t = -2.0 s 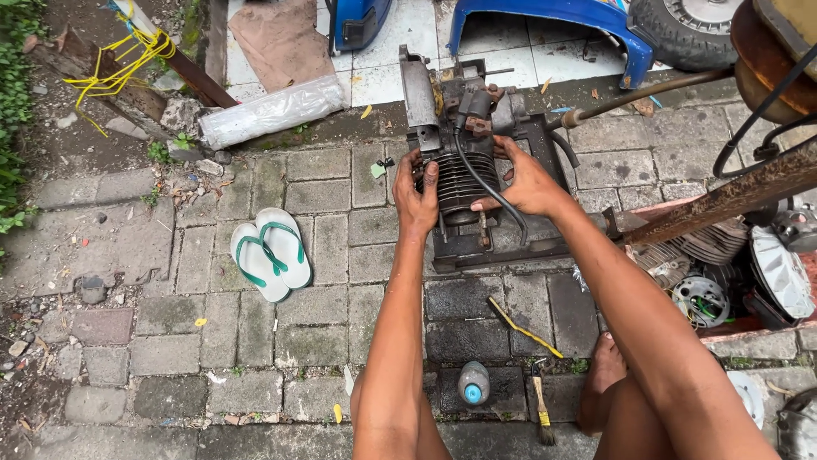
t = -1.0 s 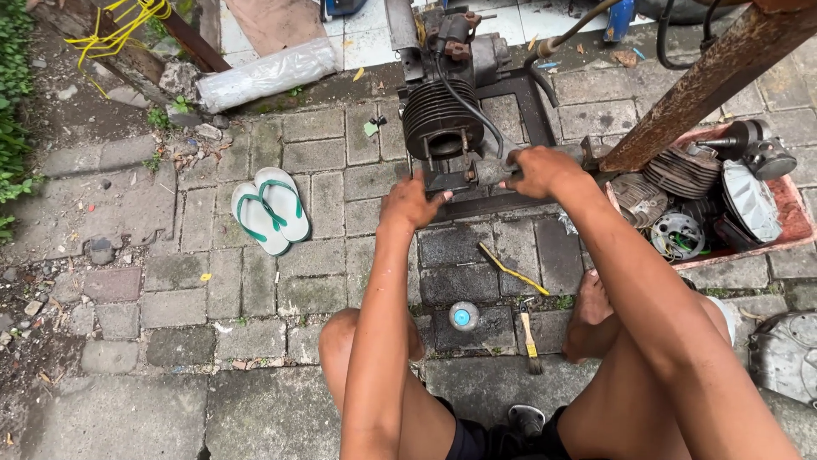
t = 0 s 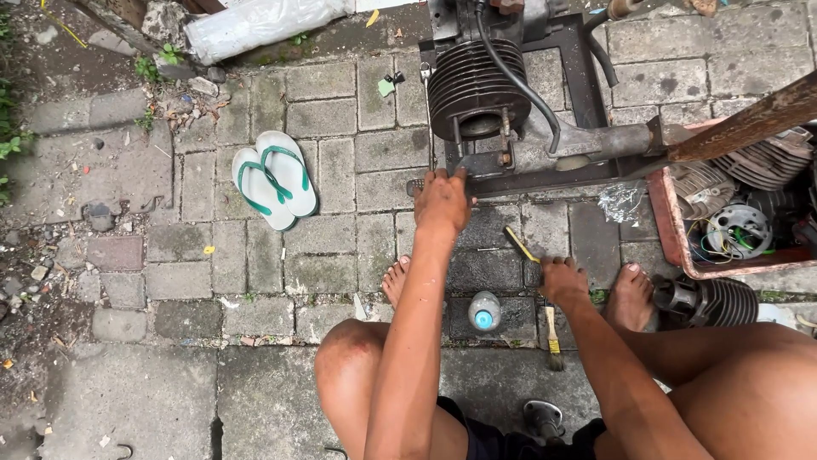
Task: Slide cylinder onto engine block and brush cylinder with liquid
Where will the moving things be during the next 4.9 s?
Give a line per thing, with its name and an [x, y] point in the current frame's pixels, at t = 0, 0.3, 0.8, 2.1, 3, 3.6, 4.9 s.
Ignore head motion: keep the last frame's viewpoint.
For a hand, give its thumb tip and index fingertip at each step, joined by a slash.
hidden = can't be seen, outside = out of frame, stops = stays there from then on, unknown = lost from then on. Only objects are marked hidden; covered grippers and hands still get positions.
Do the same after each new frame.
yellow-handled wire brush: [531, 256] [533, 258] [527, 246] [527, 201] [513, 202] [511, 203] [512, 247]
plastic bottle with blue cap: [484, 312] [484, 312] [484, 312] [486, 315] [481, 286] [476, 261] [473, 252]
left hand: [474, 205]/[465, 180] [475, 206]/[464, 184] [478, 239]/[460, 190] [496, 357]/[496, 294] [484, 293]/[486, 277] [488, 281]/[476, 250] [489, 261]/[474, 232]
right hand: [540, 289]/[544, 265] [544, 282]/[548, 258] [530, 248]/[537, 253] [574, 211]/[571, 210] [548, 212]/[548, 213] [544, 216]/[548, 216] [510, 267]/[513, 262]

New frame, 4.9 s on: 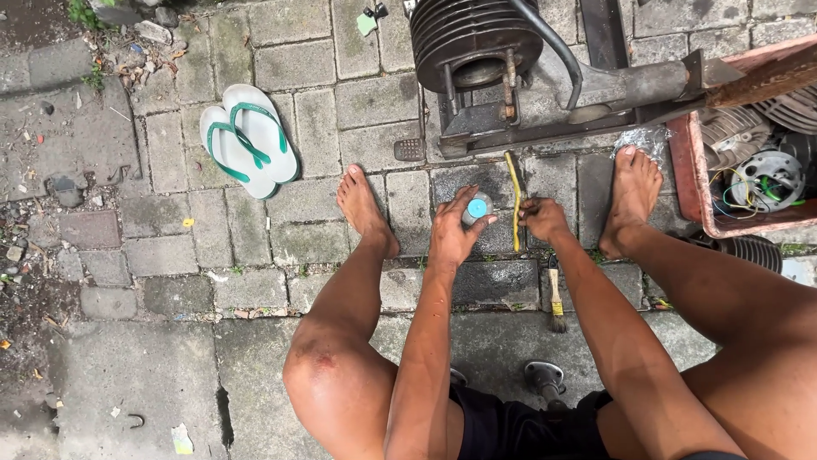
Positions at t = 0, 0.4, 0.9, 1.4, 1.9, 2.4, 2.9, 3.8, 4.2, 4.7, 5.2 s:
yellow-handled wire brush: [517, 199] [520, 218] stops
wooden-handled paintbrush: [557, 300] [558, 300] [521, 242] [555, 217] [642, 119] [529, 92] [535, 93] [596, 99] [576, 89] [495, 104] [469, 109]
plastic bottle with blue cap: [475, 210] [476, 212] [472, 213] [490, 199] [459, 224] [467, 209] [467, 204] [460, 203] [466, 210] [441, 207] [474, 197]
left hand: [493, 220]/[476, 188] [494, 223]/[478, 189] [484, 234]/[472, 198] [511, 215]/[461, 149] [504, 182]/[455, 144] [515, 134]/[459, 141] [525, 100]/[470, 124] [518, 151]/[445, 135] [520, 193]/[443, 154] [486, 199]/[418, 160] [492, 226]/[463, 180]
right hand: [515, 220]/[518, 214] [630, 157]/[634, 160] [517, 222]/[530, 215] [567, 178]/[561, 164] [595, 111]/[597, 83] [561, 135]/[544, 120] [557, 140]/[542, 119] [585, 151]/[586, 116] [572, 147]/[567, 115] [524, 159]/[497, 133] [484, 163]/[463, 144]

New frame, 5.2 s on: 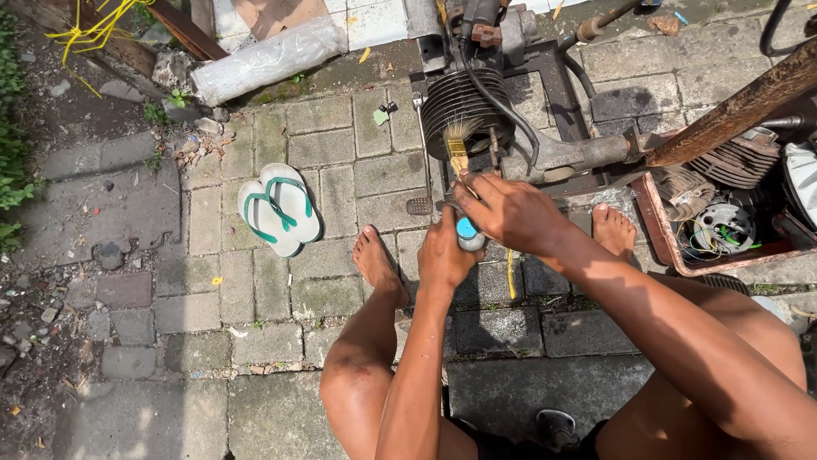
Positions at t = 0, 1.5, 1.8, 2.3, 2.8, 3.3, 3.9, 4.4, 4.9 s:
wooden-handled paintbrush: [460, 161] [514, 177] [522, 162] [502, 187] [517, 178] [489, 155] [460, 184] [449, 190] [470, 192]
plastic bottle with blue cap: [470, 236] [478, 260] [483, 261] [464, 271] stops
black spark plug cable: [500, 106] [500, 106] [500, 106] [500, 106] [498, 127] [415, 87] [403, 81] stops
left hand: [486, 261]/[460, 225] [479, 276]/[472, 252] [487, 274]/[479, 247] [474, 254]/[463, 238] [481, 123]/[493, 119] [408, 94]/[401, 82] [396, 94]/[387, 81] [396, 102]/[389, 88] [397, 102]/[389, 89]
right hand: [474, 204]/[457, 191] [529, 218]/[519, 201] [538, 212]/[529, 198] [512, 217]/[509, 202] [522, 209]/[519, 196] [500, 202]/[497, 184] [472, 226]/[468, 202] [473, 235]/[454, 211] [485, 231]/[478, 219]

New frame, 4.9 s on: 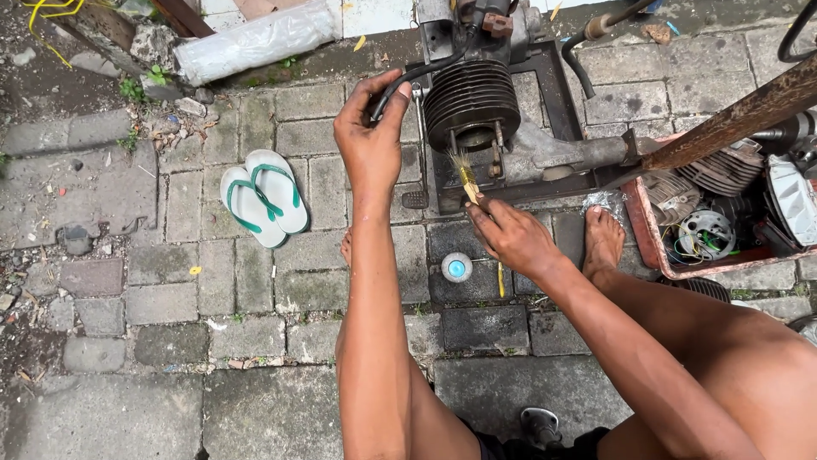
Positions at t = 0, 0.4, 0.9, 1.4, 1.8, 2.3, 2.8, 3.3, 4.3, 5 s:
wooden-handled paintbrush: [470, 187] [452, 194] [511, 184] [552, 149] [530, 172] [524, 147] [527, 150] [478, 160] [461, 154] [453, 168]
black spark plug cable: [417, 72] [419, 74] [417, 78] [423, 73] [423, 80] [424, 85] [429, 89] [436, 83] stops
left hand: [407, 87]/[399, 73] [408, 90]/[399, 77] [403, 94]/[396, 83] [402, 93]/[396, 84] [408, 99]/[401, 89] [406, 107]/[399, 102] [408, 117]/[402, 109] [411, 120]/[406, 113] [416, 120]/[412, 112] [418, 124]/[415, 116]
right hand: [483, 227]/[477, 214] [481, 235]/[468, 222] [520, 232]/[514, 217] [548, 186]/[544, 173] [532, 209]/[550, 201] [530, 176]/[524, 170] [530, 182]/[524, 175] [484, 201]/[477, 192] [460, 198]/[456, 188] [457, 210]/[451, 197]

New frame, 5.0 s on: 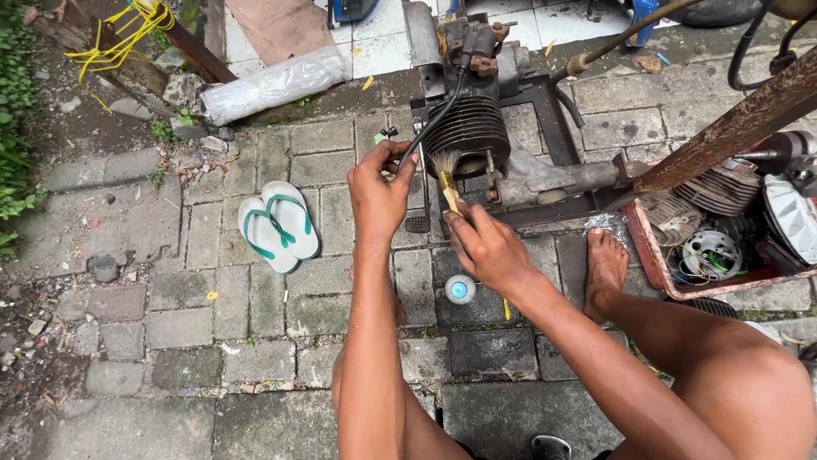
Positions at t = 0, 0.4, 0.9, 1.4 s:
wooden-handled paintbrush: [451, 194] [520, 169] [543, 259] [519, 266]
black spark plug cable: [434, 121] [434, 122] [448, 143] [459, 147]
left hand: [415, 156]/[412, 148] [419, 163]/[413, 152] [473, 238]/[465, 219] [449, 218]/[444, 203]
right hand: [456, 233]/[449, 222] [533, 190]/[527, 187] [565, 242]/[558, 245] [536, 264]/[536, 265]

